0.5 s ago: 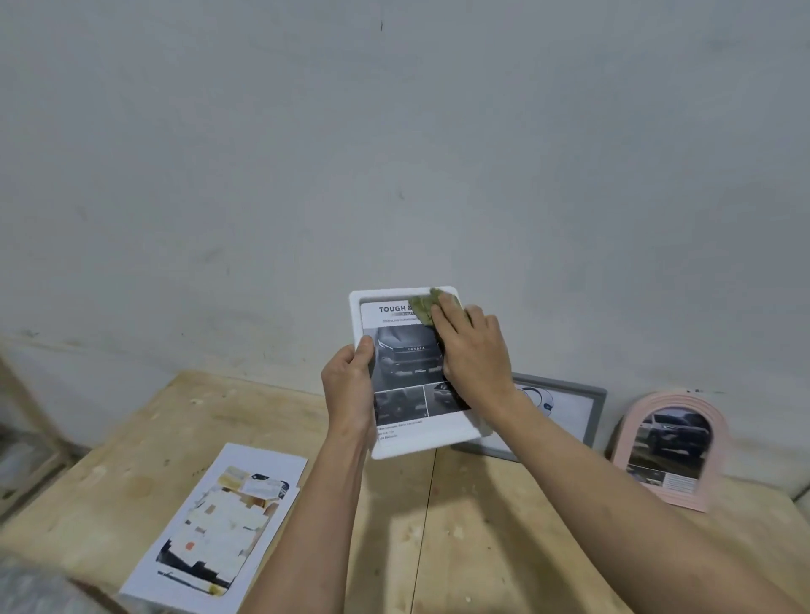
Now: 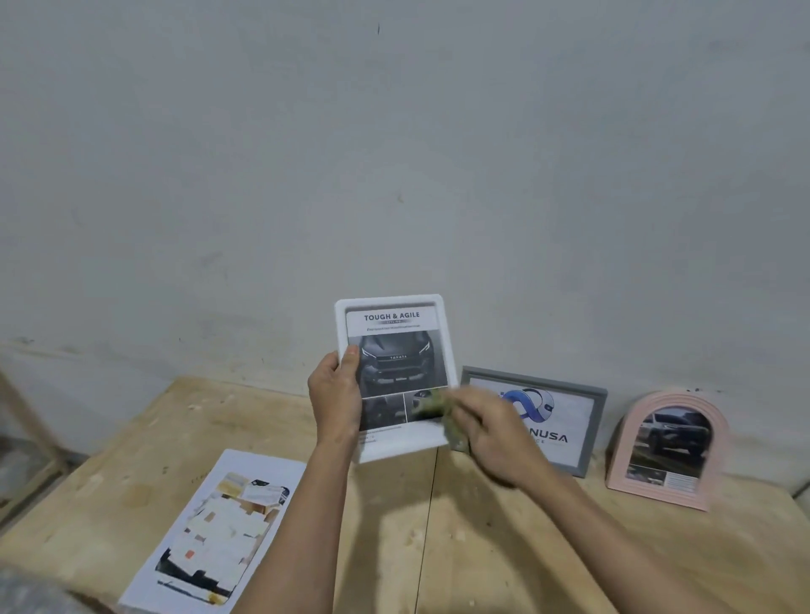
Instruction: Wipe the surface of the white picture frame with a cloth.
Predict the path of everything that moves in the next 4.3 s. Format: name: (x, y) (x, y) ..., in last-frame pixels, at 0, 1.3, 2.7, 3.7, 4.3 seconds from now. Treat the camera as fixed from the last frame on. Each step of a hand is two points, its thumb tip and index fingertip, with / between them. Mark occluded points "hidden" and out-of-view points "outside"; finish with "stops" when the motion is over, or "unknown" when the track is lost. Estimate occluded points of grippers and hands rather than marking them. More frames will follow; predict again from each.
white picture frame: (397, 376) (423, 368) (306, 372) (298, 399) (336, 425)
green cloth: (443, 413) (463, 330) (296, 331) (335, 382) (384, 406)
left hand: (354, 346)/(367, 362) (377, 335)/(385, 354) (260, 340)/(264, 359) (258, 375)/(269, 399) (298, 403)/(300, 418)
right hand: (454, 405)/(426, 397) (476, 332)/(456, 317) (307, 320)/(297, 315) (357, 385)/(347, 375) (386, 430)/(386, 414)

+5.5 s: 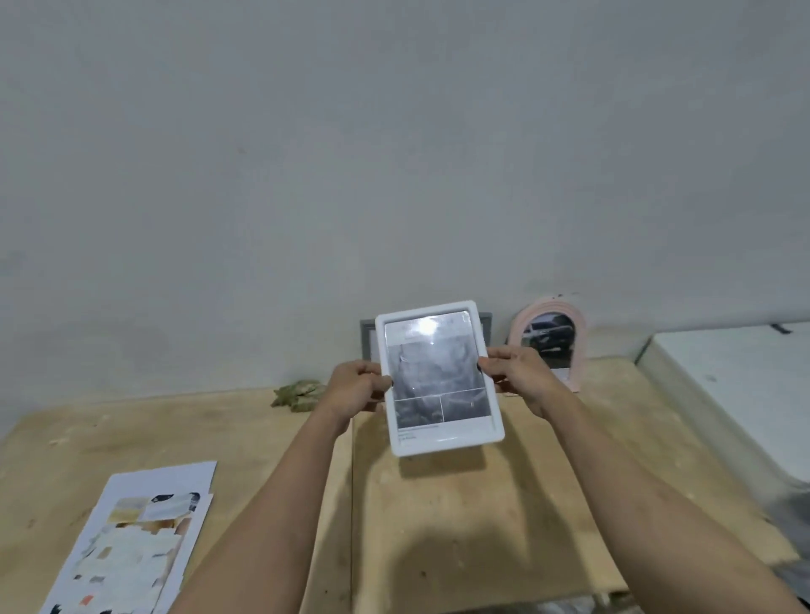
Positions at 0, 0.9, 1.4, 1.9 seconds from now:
white picture frame: (438, 376) (669, 341) (654, 344) (648, 359)
left hand: (386, 385)/(387, 381) (629, 332)/(633, 332) (619, 333)/(619, 331) (606, 346)/(607, 347)
right hand: (479, 363)/(474, 359) (711, 356)/(703, 348) (690, 357)/(684, 354) (688, 372)/(680, 368)

